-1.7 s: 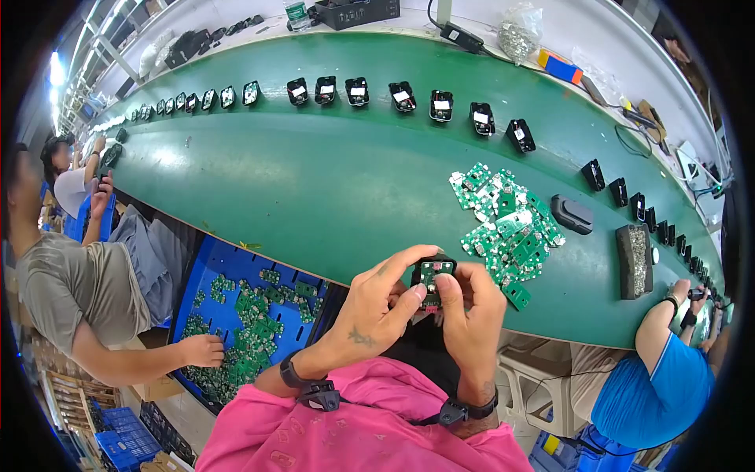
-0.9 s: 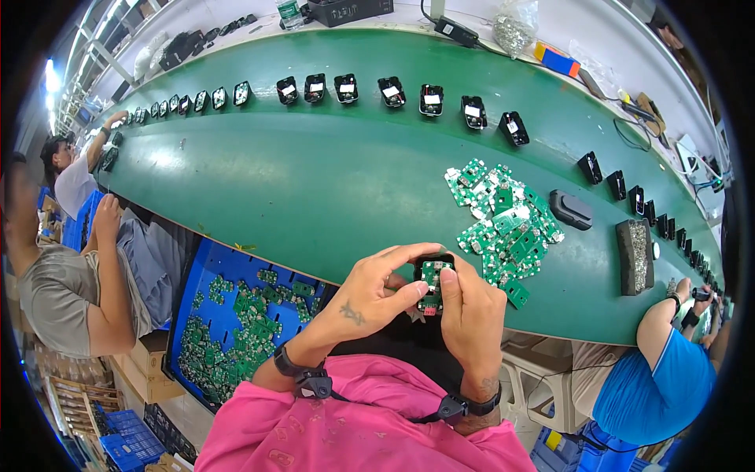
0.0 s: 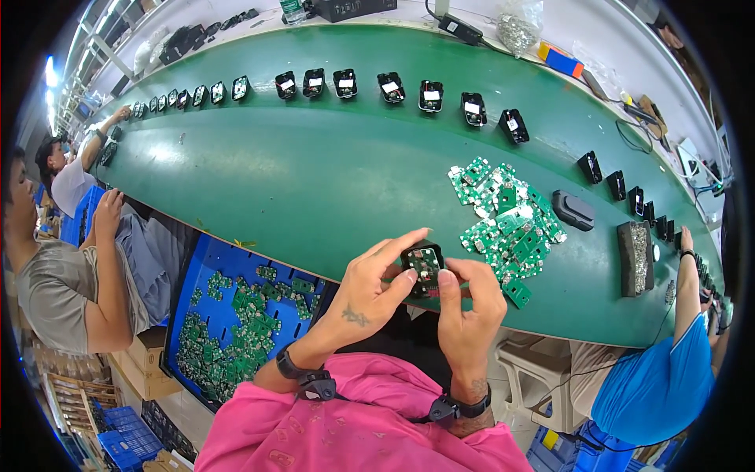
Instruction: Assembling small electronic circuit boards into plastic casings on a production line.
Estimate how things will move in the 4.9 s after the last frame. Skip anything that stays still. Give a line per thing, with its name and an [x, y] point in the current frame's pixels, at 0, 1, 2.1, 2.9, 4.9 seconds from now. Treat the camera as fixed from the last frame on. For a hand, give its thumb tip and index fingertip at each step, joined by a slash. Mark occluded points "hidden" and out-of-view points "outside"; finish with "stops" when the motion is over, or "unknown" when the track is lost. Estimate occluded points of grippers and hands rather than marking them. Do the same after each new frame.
black casing with green circuit board: [423, 269] [426, 263] [393, 224] [246, 99] [239, 85]
left hand: [411, 275]/[424, 232] [414, 269]/[418, 233] [390, 218]/[405, 213] [247, 86]/[249, 73] [367, 272]/[356, 245]
right hand: [441, 272]/[450, 263] [438, 271]/[444, 276] [430, 238]/[433, 225] [417, 269]/[423, 266] [440, 268]/[437, 256]

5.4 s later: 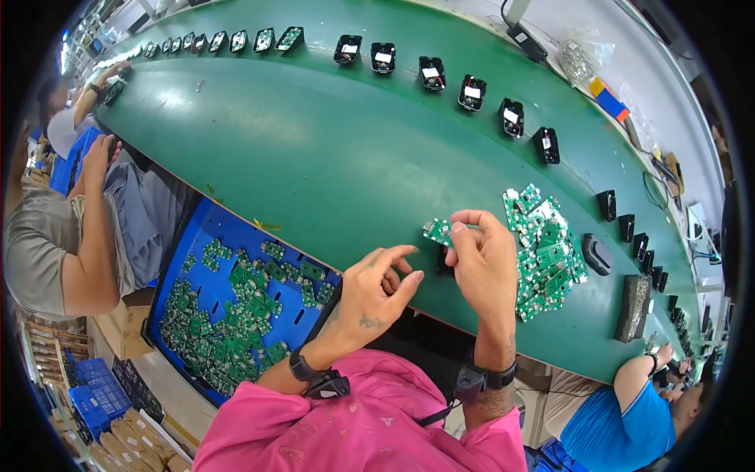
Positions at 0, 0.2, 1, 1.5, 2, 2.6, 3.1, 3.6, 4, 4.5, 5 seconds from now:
black plastic casing: [446, 260] [446, 260] [446, 260] [446, 260] [446, 260] [446, 260] [446, 260] [462, 249] [465, 251] [465, 277] [470, 275]
green circuit board: [440, 232] [443, 248] [459, 249] [482, 245] [464, 251] [453, 251] [441, 252] [450, 246] [444, 251] [449, 279] [455, 284]
left hand: [415, 276]/[411, 250] [414, 273]/[411, 248] [450, 269]/[447, 252] [442, 252]/[422, 234] [430, 246]/[424, 241] [436, 257]/[437, 248] [431, 258]/[439, 243] [442, 256]/[460, 221] [443, 260]/[455, 220] [449, 285]/[459, 243] [441, 293]/[443, 241]
right hand: [456, 226]/[452, 222] [462, 245]/[456, 238] [481, 251]/[473, 242] [500, 249]/[494, 241] [482, 257]/[478, 250] [474, 256]/[466, 245] [460, 256]/[457, 246] [464, 251]/[471, 241] [464, 255]/[468, 248] [461, 272]/[461, 272] [462, 300]/[468, 300]

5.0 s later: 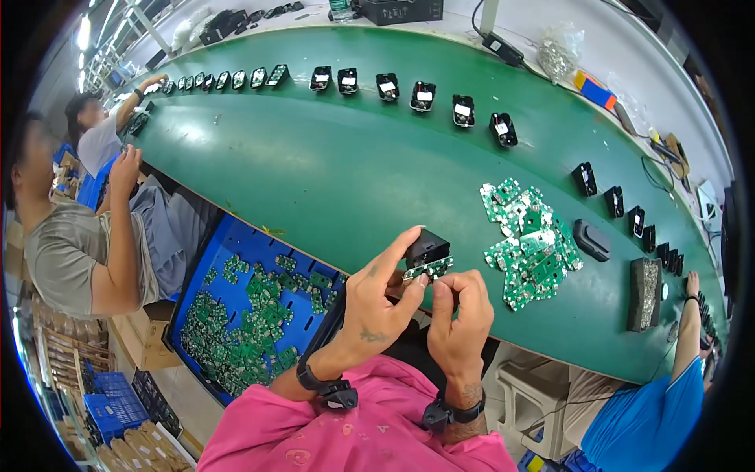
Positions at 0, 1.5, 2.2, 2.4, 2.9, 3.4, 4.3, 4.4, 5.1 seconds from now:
black plastic casing: [427, 250] [470, 263] [453, 244] [463, 227] [479, 200] [485, 192] [483, 181] [481, 181] [458, 233]
green circuit board: [428, 269] [448, 284] [445, 272] [457, 263] [473, 249] [470, 248] [473, 242] [472, 242] [454, 248]
left hand: [418, 279]/[414, 230] [438, 289]/[448, 236] [430, 280]/[434, 224] [440, 272]/[448, 211] [460, 263]/[465, 196] [461, 257]/[464, 190] [458, 250]/[475, 188] [457, 249]/[474, 189] [454, 265]/[452, 214]
right hand: [437, 284]/[443, 284] [459, 293]/[463, 291] [453, 283]/[457, 279] [464, 274]/[467, 269] [485, 262]/[487, 260] [484, 261]/[488, 261] [480, 255]/[483, 254] [479, 255]/[482, 253] [455, 261]/[466, 261]

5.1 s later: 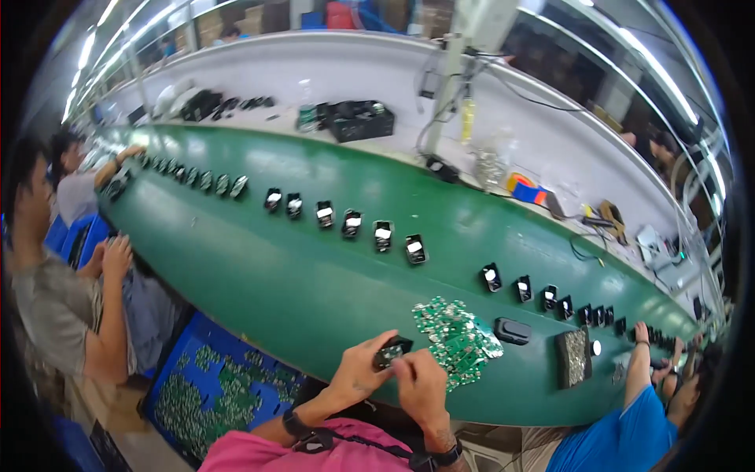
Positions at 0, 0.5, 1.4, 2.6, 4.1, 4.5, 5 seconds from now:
black plastic casing: [393, 350] [398, 347] [404, 352] [399, 357] [362, 323] [295, 277] [242, 190]
green circuit board: [393, 355] [402, 372] [405, 364] [398, 358] [359, 322] [292, 276] [242, 190]
left hand: [394, 366]/[391, 330] [391, 368]/[395, 326] [385, 363]/[399, 329] [386, 360]/[392, 337] [361, 325]/[363, 307] [295, 280]/[305, 278] [245, 191]/[246, 183]
right hand: [393, 366]/[402, 365] [413, 357]/[413, 372] [411, 365]/[411, 373] [402, 360]/[407, 352] [376, 319]/[375, 307] [342, 344]/[347, 330] [345, 350]/[349, 344]

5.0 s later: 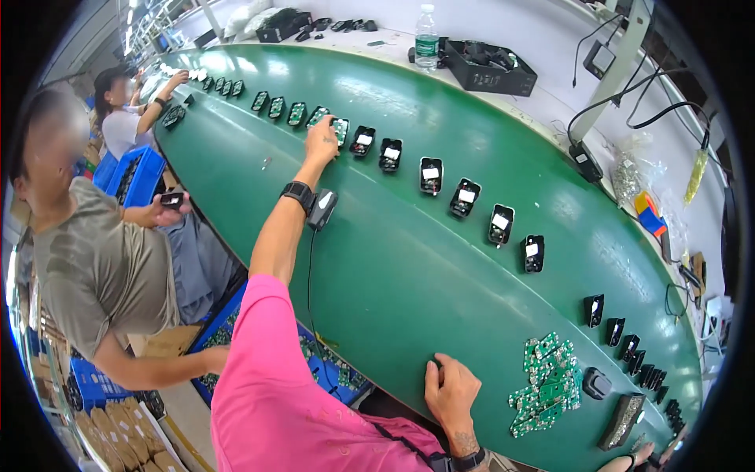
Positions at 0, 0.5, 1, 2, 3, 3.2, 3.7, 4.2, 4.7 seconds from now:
black plastic casing: [390, 155] [399, 155] [445, 272] [445, 272] [467, 294] [478, 308] [487, 325] stops
green circuit board: hidden hidden hidden hidden [517, 340] [536, 342] [472, 375] [495, 340] [484, 330]
left hand: [340, 129]/[343, 118] [384, 166]/[398, 131] [423, 259]/[429, 224] [300, 117]/[292, 116] [470, 313]/[462, 252] [471, 324]/[477, 272] [467, 374]/[470, 369] [474, 345]/[476, 343] [474, 335]/[476, 300]
right hand: [435, 364]/[442, 359] [434, 364]/[439, 359] [437, 366]/[440, 362] [431, 359]/[434, 361] [528, 334]/[536, 327] [546, 337]/[551, 331] [485, 385]/[490, 377] [514, 332]/[509, 336] [502, 324]/[500, 329]

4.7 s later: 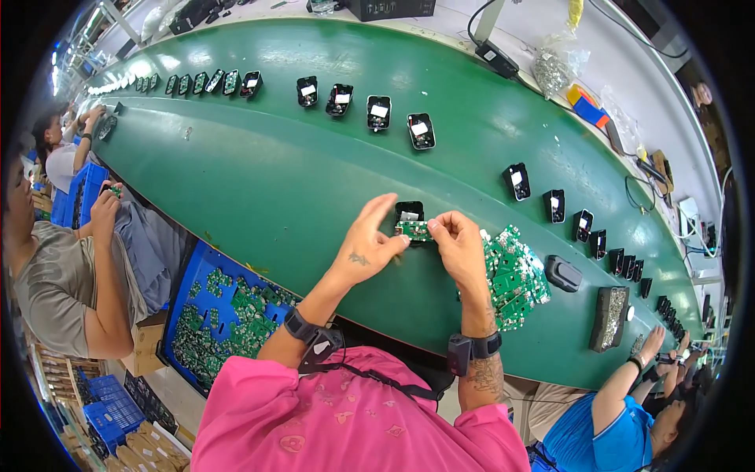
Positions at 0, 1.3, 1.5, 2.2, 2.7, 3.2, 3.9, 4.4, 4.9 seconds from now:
black plastic casing: [409, 218] [440, 266] [438, 265] [445, 277] [444, 270] [468, 302] [498, 311] [491, 320] [478, 308]
green circuit board: [414, 230] [427, 283] [438, 277] [441, 295] [442, 283] [471, 308] [479, 329] [485, 324] [474, 310]
left hand: [400, 234]/[394, 200] [428, 285]/[440, 246] [430, 288]/[435, 244] [424, 301]/[441, 257] [428, 295]/[440, 248] [459, 330]/[476, 271] [466, 321]/[500, 288] [470, 330]/[494, 291] [466, 307]/[476, 277]
right hand: [430, 220]/[432, 227] [436, 280]/[441, 272] [440, 294]/[441, 290] [453, 306]/[454, 305] [452, 296]/[455, 296] [487, 315]/[484, 316] [489, 330]/[487, 334] [496, 321]/[491, 326] [489, 311]/[493, 303]

